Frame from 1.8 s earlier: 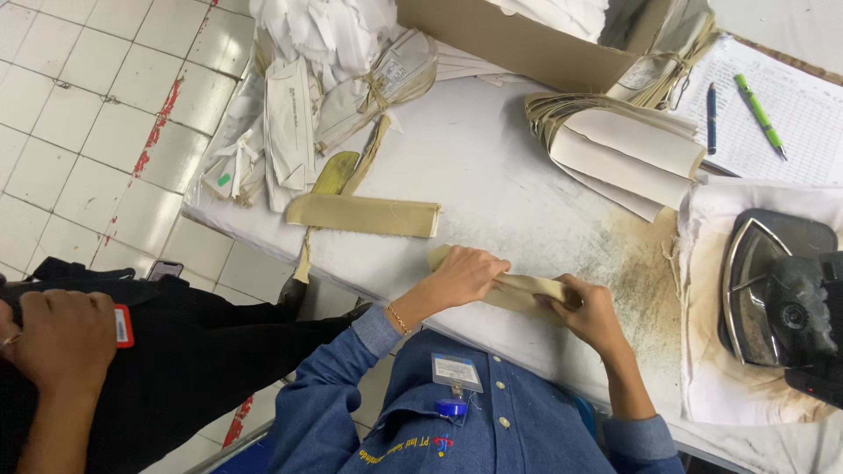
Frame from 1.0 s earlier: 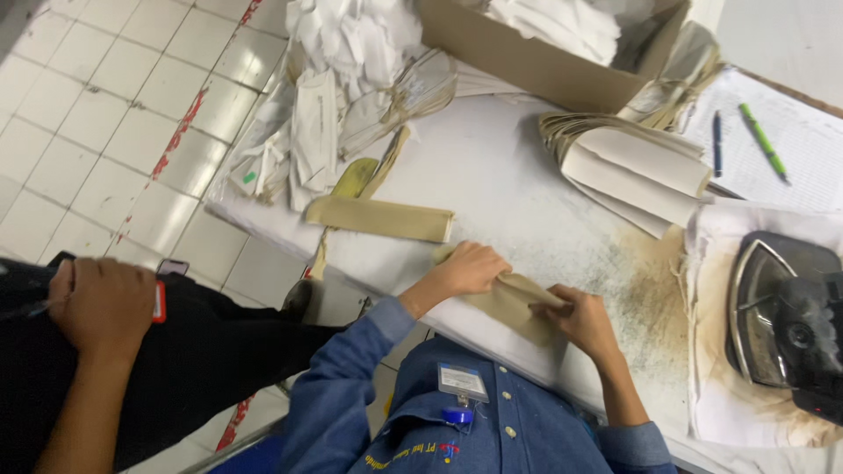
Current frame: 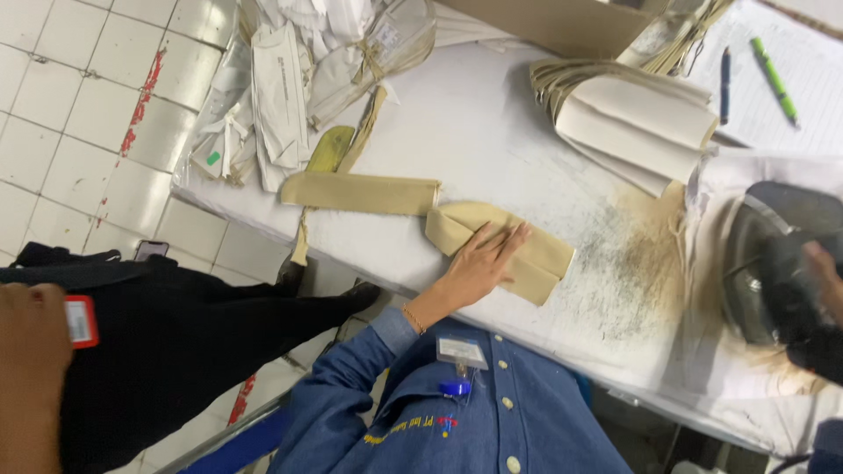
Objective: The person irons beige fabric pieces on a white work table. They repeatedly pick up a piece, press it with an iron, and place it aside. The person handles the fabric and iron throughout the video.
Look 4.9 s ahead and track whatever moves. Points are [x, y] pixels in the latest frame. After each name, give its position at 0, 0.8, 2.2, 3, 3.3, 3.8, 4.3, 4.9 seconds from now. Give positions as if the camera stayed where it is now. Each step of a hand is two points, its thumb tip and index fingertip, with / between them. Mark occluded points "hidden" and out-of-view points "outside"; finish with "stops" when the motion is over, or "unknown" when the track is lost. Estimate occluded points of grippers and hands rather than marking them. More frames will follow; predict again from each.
black steam iron: [793, 290] [538, 257] [810, 299] [780, 282] stops
beige fabric piece: [501, 250] [469, 240] [512, 252] [506, 264] [533, 282] [570, 272] [538, 277] [515, 266]
left hand: [513, 290]/[527, 239] [416, 225]/[408, 202] [452, 219]/[444, 220] [470, 235]/[473, 231] [465, 233]/[480, 223] [469, 240]/[474, 217] [468, 241]/[465, 237] [464, 257]/[485, 241]
right hand: [792, 254]/[782, 285] [505, 259]/[533, 231] [811, 271]/[827, 285] [537, 304]/[539, 286] [597, 281]/[585, 276] [623, 306]/[657, 277] [606, 301]/[608, 299] [579, 299]/[563, 286]

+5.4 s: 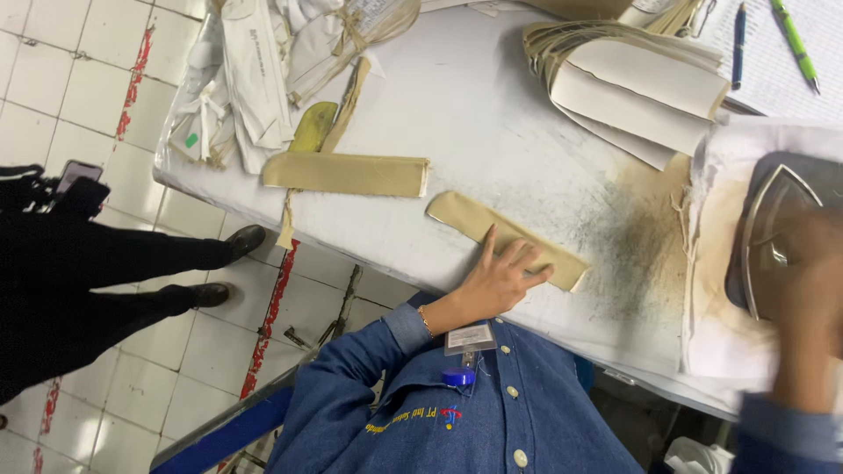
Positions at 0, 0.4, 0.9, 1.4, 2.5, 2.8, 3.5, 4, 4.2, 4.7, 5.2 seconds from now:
black steam iron: [794, 250] [788, 272] [605, 275] [490, 220] [744, 243] [813, 250] [773, 250] [773, 250] [773, 250] [773, 250] [812, 254]
beige fabric piece: [507, 240] [508, 243] [498, 239] [534, 260] [517, 244] [519, 241] [374, 192] [358, 180] [354, 181] stops
beige fabric piece: [635, 100] [635, 100] [635, 100] [635, 100] [635, 100] [635, 100] [635, 100] [635, 100] [635, 100] [583, 208] [513, 249]
left hand: [521, 287]/[551, 274] [525, 291]/[553, 275] [477, 260]/[495, 243] [381, 215]/[378, 200] [451, 204]/[448, 196] [453, 205]/[451, 204] [308, 180]/[307, 179] [282, 173]/[263, 168] [287, 187]/[269, 177] [534, 226]/[564, 225] [494, 254]/[532, 231]
right hand: [762, 243]/[742, 244] [783, 240]/[816, 226] [574, 279]/[598, 261] [450, 233]/[443, 189] unknown

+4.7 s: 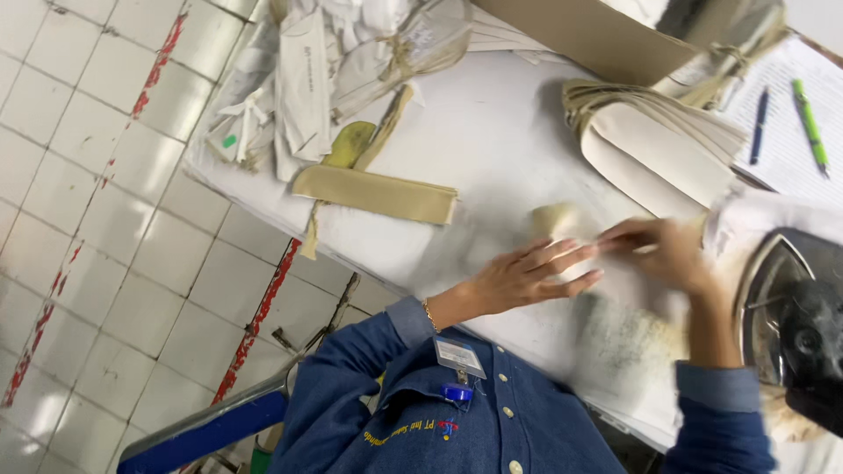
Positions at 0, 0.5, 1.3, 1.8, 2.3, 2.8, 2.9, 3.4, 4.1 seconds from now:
black steam iron: [800, 327] [810, 328] [608, 309] [573, 297] [624, 357] [819, 332] stops
beige fabric piece: [603, 257] [529, 285] [520, 268] [500, 258] [541, 282] [543, 284] [546, 285] [575, 303] [540, 282]
left hand: [558, 269]/[590, 274] [508, 286]/[550, 270] [500, 263]/[496, 227] [471, 252]/[473, 235] [481, 258]/[474, 240] [487, 246]/[477, 239] [494, 242]/[485, 236] [498, 243]/[503, 241] [481, 233]/[477, 229]
right hand: [627, 263]/[611, 248] outside [577, 321]/[599, 282] [537, 308]/[558, 270] [648, 376]/[632, 327] [840, 311]/outside [835, 304]/outside [621, 336]/[633, 318] [598, 313]/[601, 312]

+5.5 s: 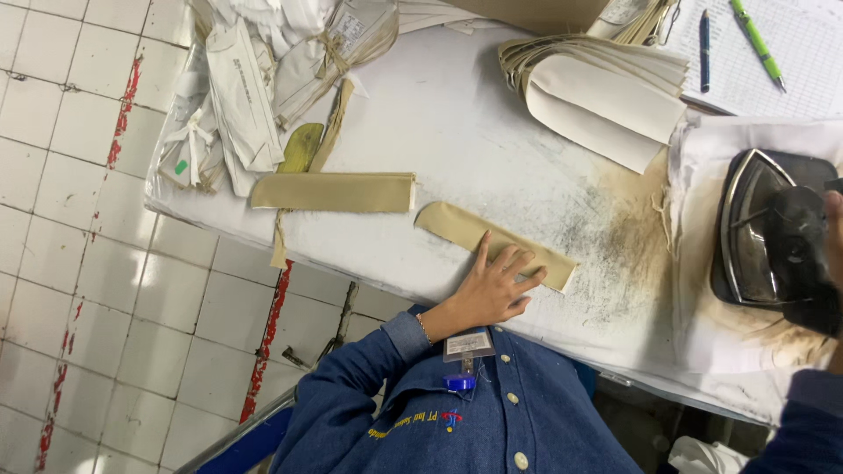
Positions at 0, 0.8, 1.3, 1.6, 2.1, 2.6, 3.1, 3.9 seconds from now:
black steam iron: [788, 237] [598, 270] [499, 219] [496, 229] [663, 261] [771, 229] stops
beige fabric piece: [497, 244] [492, 240] [538, 266] [538, 266] [538, 266] [500, 243] [395, 238] [334, 198]
left hand: [529, 304]/[544, 276] [486, 273]/[484, 243] [386, 232]/[380, 220] [371, 244]/[368, 236] [402, 238]/[403, 227] [432, 217]/[429, 210] [322, 227]/[320, 226] [268, 214]/[243, 200]
right hand: [832, 180]/[784, 179] [574, 282]/[614, 252] [459, 233]/[484, 196] [464, 258]/[483, 211] [645, 255]/[683, 253] [727, 210]/[755, 179] [467, 240]/[467, 233] [457, 150]/[458, 144]

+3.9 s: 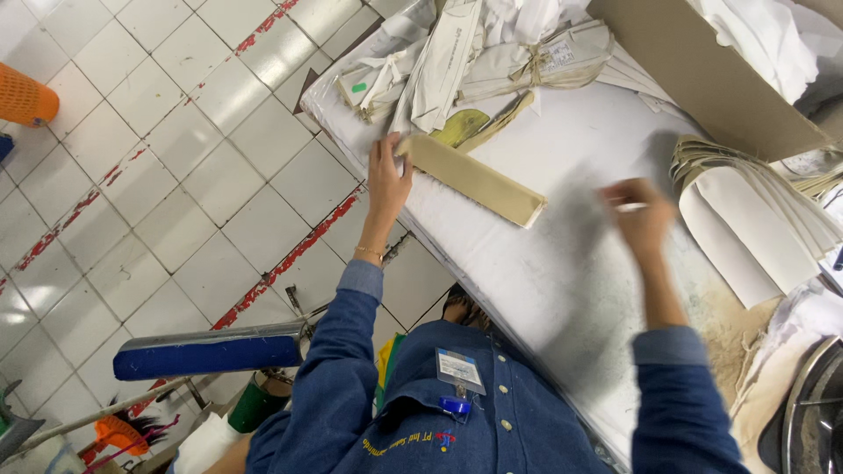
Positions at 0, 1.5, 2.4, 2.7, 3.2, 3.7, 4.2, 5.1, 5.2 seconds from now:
black steam iron: [819, 408] [819, 408] [819, 408] [819, 408] [819, 408] [819, 408] [819, 408] [840, 428] [841, 426]
beige fabric piece: [747, 234] [563, 313] [659, 395] [716, 456] outside [688, 355] [811, 447] [789, 366] [783, 355]
left hand: [410, 163]/[401, 141] [532, 292]/[545, 288] [608, 361]/[621, 360] [632, 417]/[644, 417] [659, 409]/[666, 411] [593, 311]/[599, 304] [638, 370]/[645, 359] [597, 347]/[645, 333] [593, 344]/[644, 326]
right hand: [603, 198]/[609, 194] [572, 366]/[579, 310] [642, 419]/[647, 409] [664, 455]/[667, 452] [685, 470]/[696, 464] [654, 412]/[662, 401] [639, 403]/[652, 395] outside outside

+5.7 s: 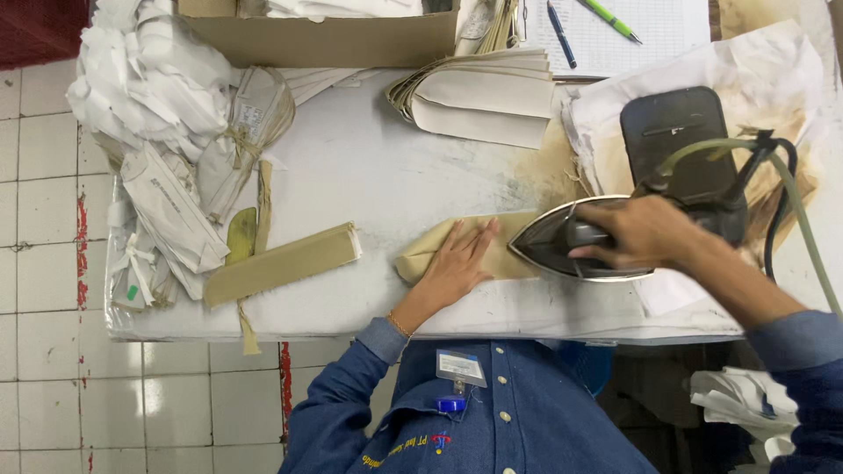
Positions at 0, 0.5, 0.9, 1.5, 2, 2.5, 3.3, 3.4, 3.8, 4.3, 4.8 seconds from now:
black steam iron: [599, 238] [493, 252] [536, 259] [716, 174] [715, 164] stops
beige fabric piece: [474, 248] [422, 295] [422, 295] [476, 264] [570, 225] [577, 322] [488, 320] [467, 313] [446, 317] [447, 304] [449, 283]
left hand: [492, 284]/[498, 230] [382, 251]/[373, 231] [399, 261]/[396, 251] [414, 252]/[404, 250] [459, 234]/[452, 234] [461, 263]/[462, 259] [416, 266]/[414, 265] [403, 257]/[397, 256] [411, 285]/[432, 261] [425, 288]/[439, 260] [499, 315]/[517, 287]
right hand: [576, 262]/[575, 226] [444, 278]/[448, 241] [526, 275]/[502, 229] [724, 153]/[731, 137] [666, 174]/[724, 132] [568, 307]/[574, 294] [556, 271]/[561, 267] [534, 265]/[539, 261] [500, 313]/[490, 275] [511, 300]/[501, 265] [544, 279]/[543, 269]

